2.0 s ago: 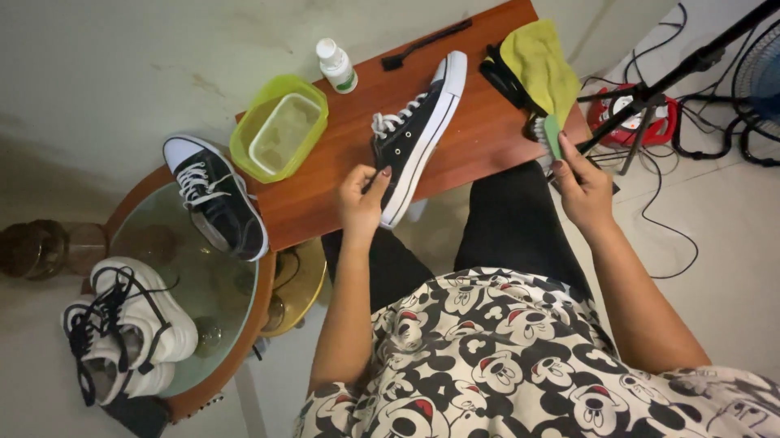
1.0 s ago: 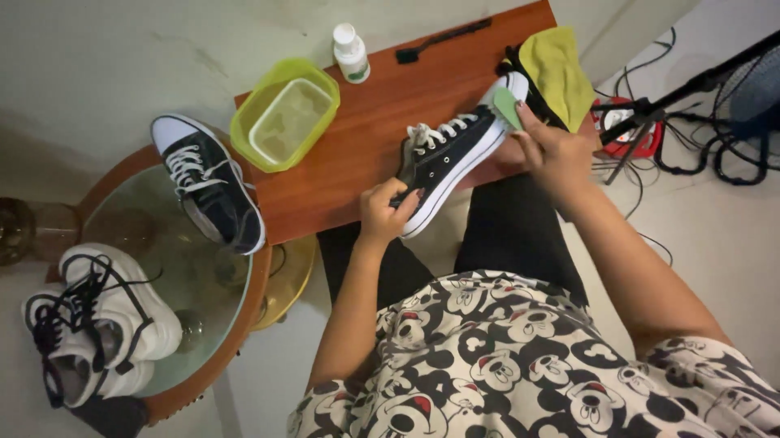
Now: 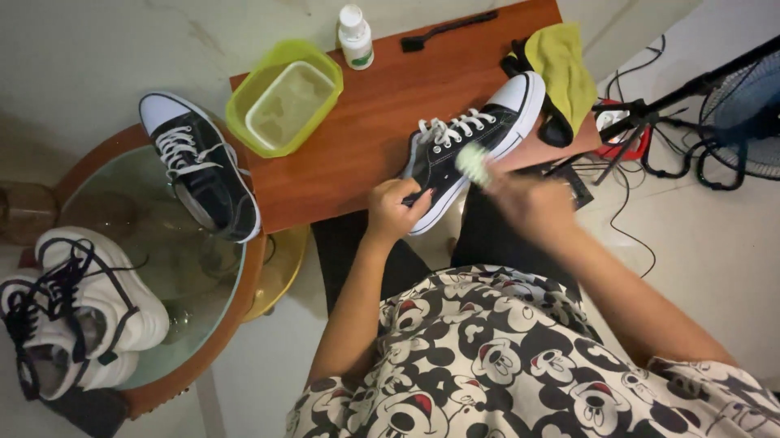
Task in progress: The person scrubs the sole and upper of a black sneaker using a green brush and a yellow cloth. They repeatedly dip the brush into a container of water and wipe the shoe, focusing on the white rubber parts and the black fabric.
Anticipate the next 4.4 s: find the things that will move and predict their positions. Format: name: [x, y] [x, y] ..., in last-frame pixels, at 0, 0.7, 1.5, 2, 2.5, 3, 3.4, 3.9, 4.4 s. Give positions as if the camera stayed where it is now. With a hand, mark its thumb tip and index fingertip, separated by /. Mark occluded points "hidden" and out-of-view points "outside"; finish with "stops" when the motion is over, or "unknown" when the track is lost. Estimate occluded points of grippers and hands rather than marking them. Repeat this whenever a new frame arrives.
black sneaker with white laces: [472, 148] [474, 152] [482, 160] [473, 148] [470, 145] [468, 141] [467, 138] [450, 132] [454, 133]
green scrub brush: [475, 165] [489, 146] [496, 154] [479, 154] [485, 152] [439, 204] [468, 163] [437, 204] [445, 193]
left hand: [433, 190]/[419, 197] [441, 198]/[424, 205] [447, 203]/[429, 208] [440, 194]/[426, 199] [418, 187]/[420, 194] [414, 183]/[415, 186] [412, 179]/[413, 185] [400, 171]/[401, 183] [403, 174]/[406, 183]
right hand: [489, 189]/[497, 192] [511, 175]/[526, 177] [512, 186]/[504, 158] [501, 187]/[498, 183] [501, 182]/[508, 178] [459, 223]/[461, 218] [489, 187]/[497, 197] [453, 223]/[463, 226] [468, 213]/[476, 215]

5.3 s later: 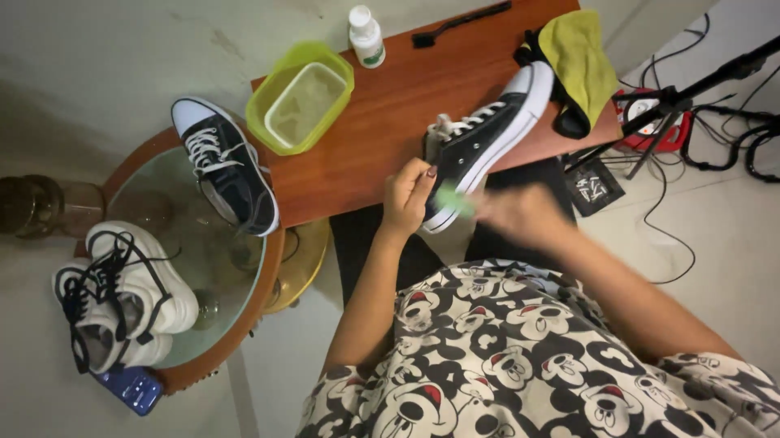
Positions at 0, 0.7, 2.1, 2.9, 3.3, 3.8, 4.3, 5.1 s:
black sneaker with white laces: [485, 142] [482, 138] [483, 168] [467, 178] [461, 177] [402, 184] [333, 173] [259, 214]
green scrub brush: [455, 201] [493, 126] [496, 170] [490, 163] [534, 126] [570, 26] [459, 107] [490, 77]
yellow and black cloth: [576, 66] [576, 66] [576, 66] [576, 66] [576, 66] [548, 67] [470, 115] [504, 90]
left hand: [431, 168]/[434, 184] [430, 178]/[432, 186] [459, 232]/[453, 200] [434, 245]/[431, 217] [424, 240]/[426, 213] [385, 251]/[355, 247] [271, 271]/[277, 268] [253, 312]/[188, 340]
right hand: [473, 215]/[486, 215] [502, 154]/[502, 132] [508, 193]/[507, 188] [501, 187]/[502, 185] [547, 153]/[547, 149] [571, 54]/[592, 16] [466, 133]/[475, 101] [500, 104]/[508, 71]

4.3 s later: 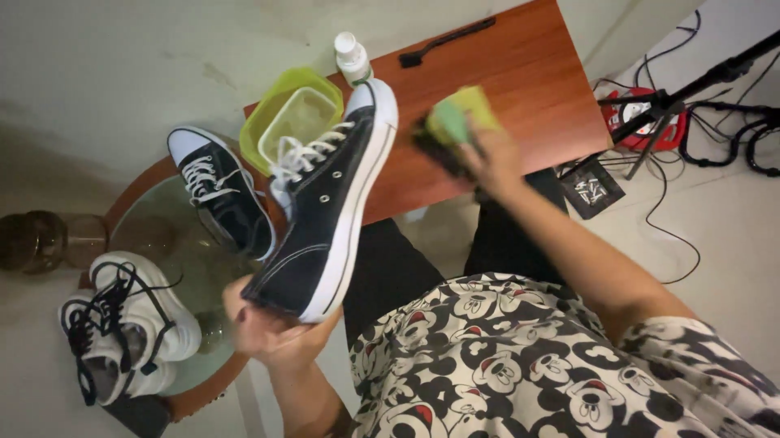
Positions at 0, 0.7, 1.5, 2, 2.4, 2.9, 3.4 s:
black sneaker with white laces: [324, 201] [253, 244] [287, 234] [328, 230] [411, 204] [391, 190] [435, 185]
green scrub brush: [452, 122] [481, 90] [364, 165] [485, 102] [533, 57] [531, 26] [594, 93]
yellow and black cloth: [463, 129] [496, 102] [396, 151] [501, 102] [555, 63] [540, 37] [544, 58]
left hand: [265, 302]/[272, 299] [250, 342]/[184, 377] [229, 352]/[254, 300] [300, 315]/[287, 312] [402, 275]/[362, 257] [381, 248]/[309, 211] [426, 243]/[364, 208]
right hand: [461, 146]/[468, 115] [494, 116]/[499, 84] [394, 177]/[380, 152] [498, 119]/[501, 96] [541, 80]/[551, 49] [532, 47]/[551, 14] [594, 112]/[572, 123]

